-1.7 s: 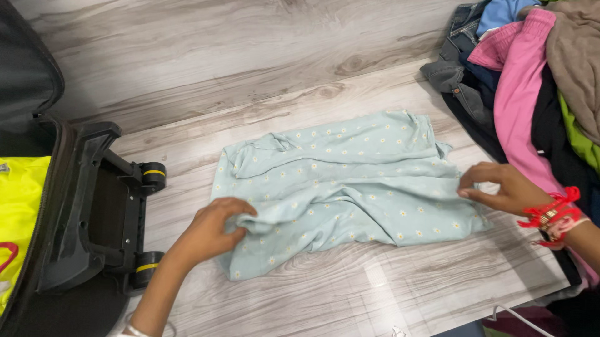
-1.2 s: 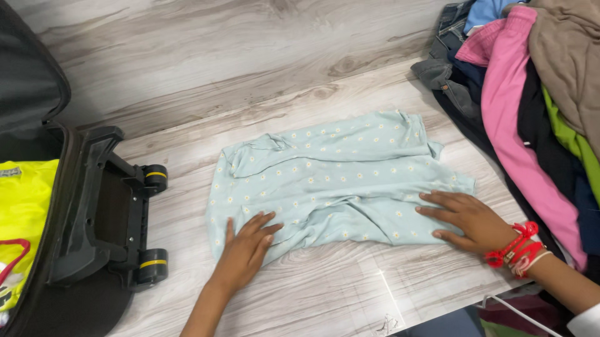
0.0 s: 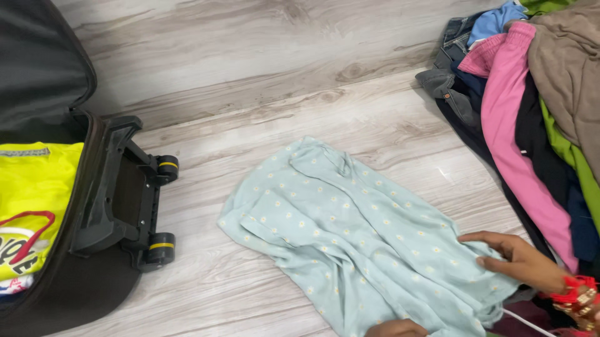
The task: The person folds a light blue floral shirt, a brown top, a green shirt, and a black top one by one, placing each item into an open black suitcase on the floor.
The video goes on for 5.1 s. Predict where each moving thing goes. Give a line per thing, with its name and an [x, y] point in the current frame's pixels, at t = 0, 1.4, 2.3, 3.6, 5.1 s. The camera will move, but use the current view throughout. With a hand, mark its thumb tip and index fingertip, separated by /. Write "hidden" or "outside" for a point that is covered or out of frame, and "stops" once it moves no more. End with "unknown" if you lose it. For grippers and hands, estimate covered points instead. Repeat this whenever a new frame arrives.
light blue floral shirt: [366, 243] [315, 188] [302, 198] [322, 193] [344, 229]
left hand: [418, 334]/[421, 335] [283, 246]/[255, 222] [282, 259]/[260, 234] [239, 260]/[231, 241] [282, 216]/[292, 211]
right hand: [480, 259]/[465, 235] [312, 221]/[305, 201] [308, 230]/[302, 211] [306, 233]/[298, 222] [412, 218]/[413, 205]

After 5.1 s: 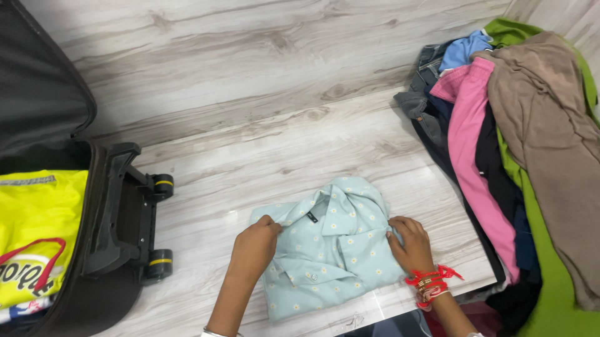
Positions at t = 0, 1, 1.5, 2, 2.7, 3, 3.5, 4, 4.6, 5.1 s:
light blue floral shirt: [328, 245] [323, 242] [303, 267] [129, 258] outside [16, 233] outside [4, 231] stops
left hand: [271, 235]/[280, 230] [285, 267]/[264, 256] [255, 279]/[240, 253] outside outside outside outside [254, 261]/[252, 240] [394, 229]/[389, 207] [390, 217]/[381, 196]
right hand: [390, 233]/[390, 221] [369, 235]/[382, 215] [338, 276]/[344, 232] [191, 223]/[178, 143] [58, 249]/[70, 243] [85, 249]/[97, 238] [67, 260]/[73, 247] [312, 244]/[305, 225] [444, 226]/[442, 203] [505, 168]/[514, 137]

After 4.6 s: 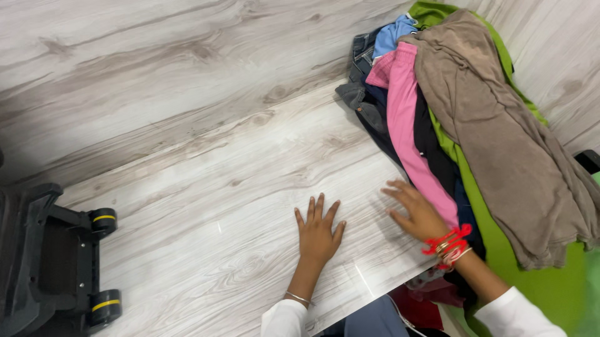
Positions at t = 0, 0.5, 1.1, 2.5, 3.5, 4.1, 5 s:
brown top: [497, 145] [497, 145] [483, 121] [440, 211] [237, 215] [225, 227] [268, 274]
left hand: [344, 222]/[337, 201] [340, 211]/[328, 192] [339, 208]/[327, 190] [317, 195]/[312, 182] [205, 248]/[186, 234] [248, 278]/[248, 271] outside
right hand: [388, 212]/[383, 190] [437, 148]/[439, 117] [438, 118]/[445, 107] [364, 257]/[361, 251] [355, 233]/[353, 209] [334, 215]/[331, 194] [379, 231]/[382, 226]

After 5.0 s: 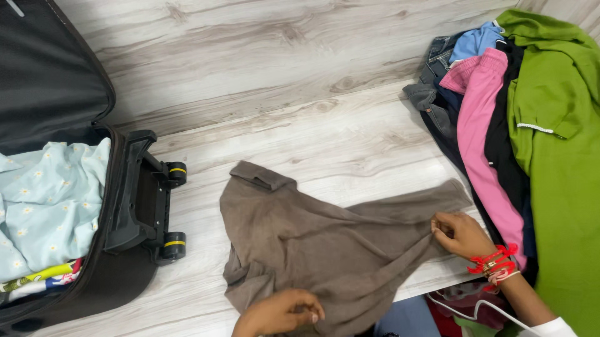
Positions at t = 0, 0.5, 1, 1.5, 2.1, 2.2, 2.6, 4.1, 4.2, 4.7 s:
brown top: [323, 248] [344, 250] [349, 230] [334, 216] [337, 204] [335, 204] [328, 193] stops
left hand: [315, 314]/[319, 312] [289, 202]/[277, 183] [282, 193]/[261, 177] [278, 181]/[256, 165] [295, 284]/[295, 254] [266, 276]/[264, 259] [221, 242]/[228, 239] [331, 257]/[323, 235] [312, 248]/[301, 227] [253, 262]/[260, 243]
right hand: [434, 232]/[438, 229] [417, 211]/[416, 204] [416, 147]/[412, 144] [370, 193]/[366, 173] [395, 207]/[387, 186] [412, 235]/[401, 215] [428, 227]/[422, 220] [417, 205]/[414, 203] stops

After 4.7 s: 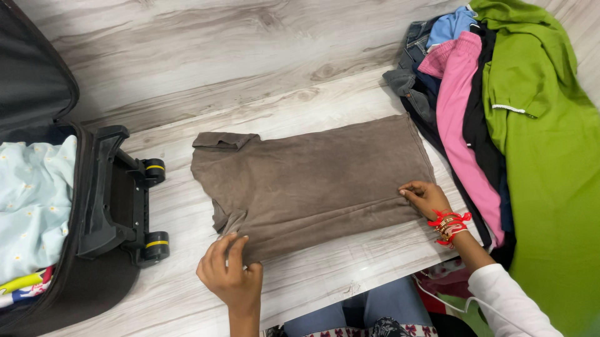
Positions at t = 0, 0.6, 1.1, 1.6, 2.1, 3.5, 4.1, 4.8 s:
brown top: [314, 187] [306, 202] [297, 208] [291, 202] [290, 201] [299, 202] [302, 208] [316, 221]
left hand: [238, 261]/[245, 241] [210, 334]/[212, 310] [254, 251]/[237, 232] [232, 215]/[214, 199] [298, 252]/[285, 227] [319, 284]/[316, 272] [320, 289]/[319, 279] [280, 265]/[256, 233]
right hand: [402, 192]/[399, 190] [402, 193]/[399, 190] [382, 200]/[382, 180] [410, 219]/[412, 202] [423, 229]/[425, 218] [424, 246]/[431, 237] [448, 214]/[446, 193] [386, 193]/[385, 171]

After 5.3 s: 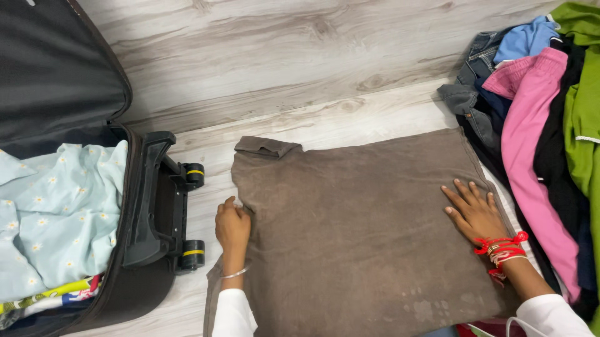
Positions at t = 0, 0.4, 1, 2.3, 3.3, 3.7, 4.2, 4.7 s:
brown top: [356, 239] [358, 238] [357, 230] [374, 265] [349, 250] [343, 257] stops
left hand: [243, 204]/[236, 197] [224, 210]/[209, 203] [258, 169]/[246, 155] [238, 221]/[229, 195] [228, 207]/[225, 191] [222, 218]/[229, 210] [240, 207]/[232, 198] [228, 211]/[225, 195]
right hand: [447, 210]/[445, 187] [446, 211]/[444, 188] [427, 153]/[418, 143] [505, 220]/[505, 210] [289, 195]/[285, 183] [299, 217]/[287, 206] [287, 201]/[283, 193] [288, 219]/[283, 211]

